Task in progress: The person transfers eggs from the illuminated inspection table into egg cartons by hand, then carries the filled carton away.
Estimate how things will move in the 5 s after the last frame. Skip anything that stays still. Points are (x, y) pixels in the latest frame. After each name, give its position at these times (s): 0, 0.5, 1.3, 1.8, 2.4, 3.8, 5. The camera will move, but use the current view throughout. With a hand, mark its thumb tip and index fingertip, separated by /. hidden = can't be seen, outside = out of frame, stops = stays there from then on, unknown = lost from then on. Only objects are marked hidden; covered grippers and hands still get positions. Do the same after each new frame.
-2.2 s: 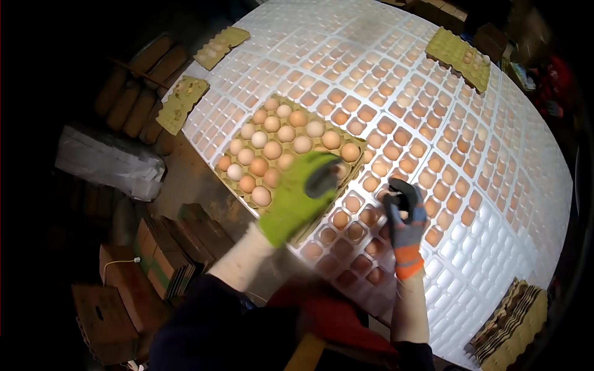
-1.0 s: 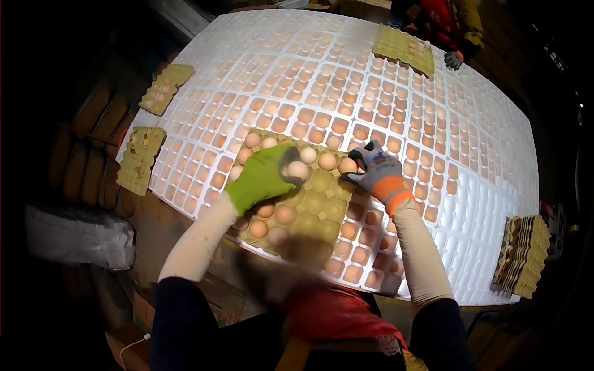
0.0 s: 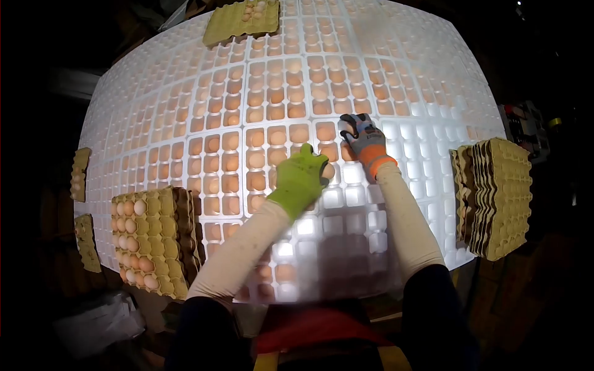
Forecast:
left hand: (320, 181)/(318, 165) (360, 191)/(360, 174) (127, 290)/(121, 280) (123, 282)/(116, 267) (114, 242)/(108, 226) (275, 289)/(268, 271) (109, 283)/(104, 267)
right hand: (344, 129)/(348, 114) (375, 123)/(375, 112) (151, 288)/(144, 275) (146, 277)/(138, 256) (131, 260)/(127, 242) (303, 271)/(298, 267) (125, 271)/(119, 252)

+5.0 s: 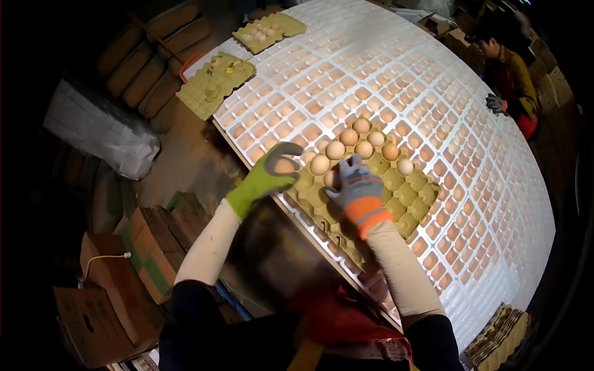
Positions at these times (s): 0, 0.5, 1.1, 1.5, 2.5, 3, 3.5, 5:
pale egg: (319, 164) (310, 136) (329, 140) hidden hidden hidden hidden hidden
brown egg: (284, 168) (297, 155) (318, 149) hidden hidden hidden hidden hidden
left hand: (296, 178)/(302, 155) (309, 148)/(315, 124) (331, 162)/(342, 137) (416, 329)/(431, 317) (454, 310)/(466, 303) (375, 158)/(391, 145) (362, 139)/(354, 121) (464, 312)/(475, 303)
right hand: (329, 189)/(344, 168) (354, 170)/(361, 156) (409, 321)/(420, 307) (422, 332)/(433, 326) (445, 326)/(447, 322) (401, 175)/(416, 158) (388, 154)/(398, 140) (475, 292)/(481, 290)

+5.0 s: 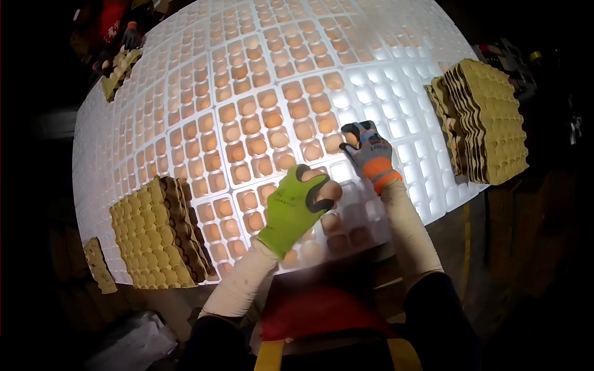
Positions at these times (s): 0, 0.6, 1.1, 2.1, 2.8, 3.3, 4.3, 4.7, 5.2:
yellow pulp egg tray: (147, 236) (147, 236) (147, 236) (278, 109) (498, 119) stops
yellow pulp egg tray: hidden hidden hidden (159, 238) (159, 238) (160, 234) (270, 191) stops
left hand: (326, 202)/(326, 178) (358, 206)/(359, 185) (308, 235)/(307, 213) (95, 255)/(87, 236) (118, 251)/(114, 243) (125, 235)/(138, 228) (217, 202)/(214, 195) (289, 261)/(284, 240) (279, 243)/(271, 224)
right hand: (343, 146)/(354, 129) (373, 150)/(374, 138) (343, 160)/(337, 149) (393, 182)/(392, 167) (520, 157)/(523, 165) (170, 236)/(185, 218) (334, 175)/(330, 162) (338, 247)/(334, 225) (338, 246)/(330, 223)

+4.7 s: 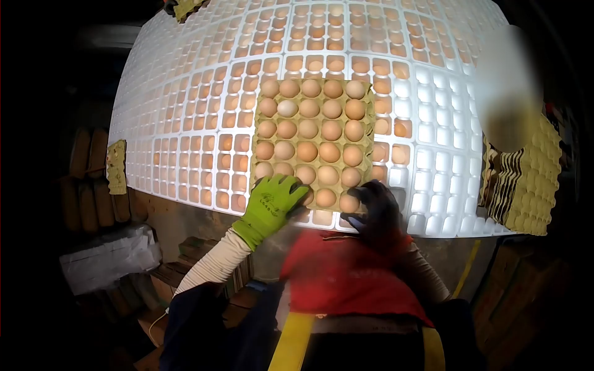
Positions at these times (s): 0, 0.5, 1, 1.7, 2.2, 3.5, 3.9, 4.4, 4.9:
left hand: (301, 210)/(305, 188) (300, 189)/(300, 168) (314, 184)/(320, 159) (402, 209)/(411, 193) (415, 209)/(417, 193) (326, 131)/(324, 112) (330, 108)/(337, 93) (407, 207)/(420, 183) (441, 230)/(450, 211)
right hand: (350, 216)/(355, 193) (352, 211)/(353, 188) (359, 192)/(370, 173) (423, 211)/(433, 196) (421, 163)/(421, 148) (365, 117)/(367, 95) (400, 170)/(407, 151) (451, 169)/(456, 156) (457, 191)/(454, 184)

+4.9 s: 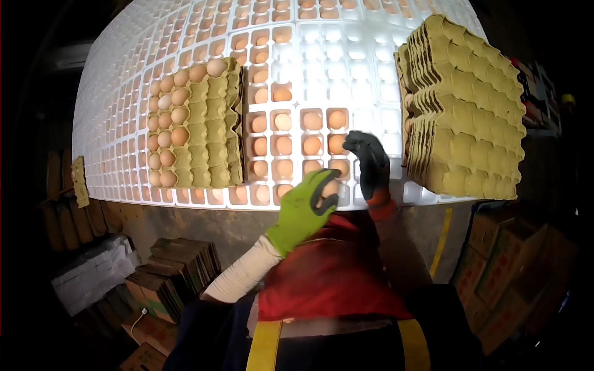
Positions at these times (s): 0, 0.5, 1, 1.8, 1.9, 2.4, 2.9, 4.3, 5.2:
brown egg: (198, 73) (198, 73) (198, 73) (198, 73) (198, 73) (198, 73) (198, 73) (198, 73) (188, 57)
left hand: (333, 200)/(338, 175) (319, 97)/(324, 78) (157, 185)/(152, 171) (138, 186)/(134, 175) (123, 187)/(128, 174) (145, 171)/(144, 154) (268, 67)/(271, 55) (151, 126)/(149, 114) (132, 94)/(135, 85)
right hand: (353, 150)/(348, 142) (367, 141)/(362, 130) (176, 144)/(171, 125) (152, 139)/(153, 121) (156, 142)/(152, 125) (172, 125)/(181, 99) (309, 53)/(320, 44) (208, 74)/(204, 55) (179, 71)/(180, 52)

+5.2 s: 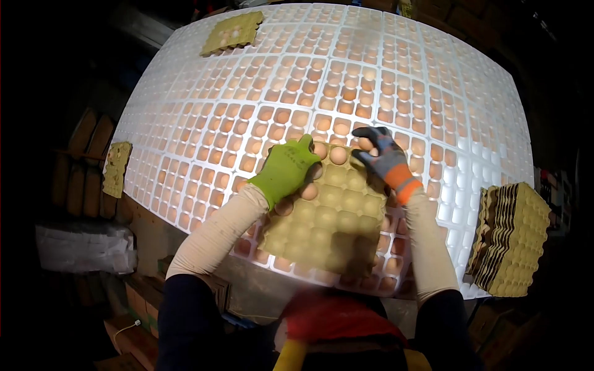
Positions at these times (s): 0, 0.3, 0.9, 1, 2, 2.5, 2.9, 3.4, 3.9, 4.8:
white egg: (315, 164) (316, 162) (328, 193) stops
brown egg: (339, 155) (340, 152) (410, 179) (414, 183) hidden hidden hidden hidden hidden hidden
brown egg: (319, 151) (319, 151) (319, 151) (319, 151) (319, 151) (319, 151) (319, 151) (325, 140) (326, 155) hidden
brown egg: (299, 146) (299, 146) (299, 146) (299, 146) (299, 146) (299, 146) (299, 146) (299, 146) (310, 136) hidden
brown egg: (294, 165) (294, 165) (294, 165) (294, 165) (294, 165) (294, 165) (294, 165) (294, 165) (294, 165) (467, 182)
brown egg: (289, 186) (289, 186) (289, 186) (289, 186) (289, 186) (289, 186) (289, 186) (289, 186) (272, 176) hidden
left hand: (319, 160)/(314, 146) (317, 165)/(313, 149) (310, 189)/(312, 169) (308, 193)/(313, 172) (458, 204)/(461, 194) (468, 205)/(473, 195) (421, 225)/(432, 205) (274, 206)/(267, 191) (266, 185)/(267, 171) (477, 190)/(480, 175)
right hand: (359, 156)/(361, 135) (344, 160)/(350, 145) (416, 189)/(408, 180) (419, 194)/(411, 187) (472, 176)/(473, 169) (487, 193)/(486, 188) (456, 198)/(453, 189) (319, 154)/(323, 132) (308, 148)/(301, 130) (461, 224)/(473, 218)

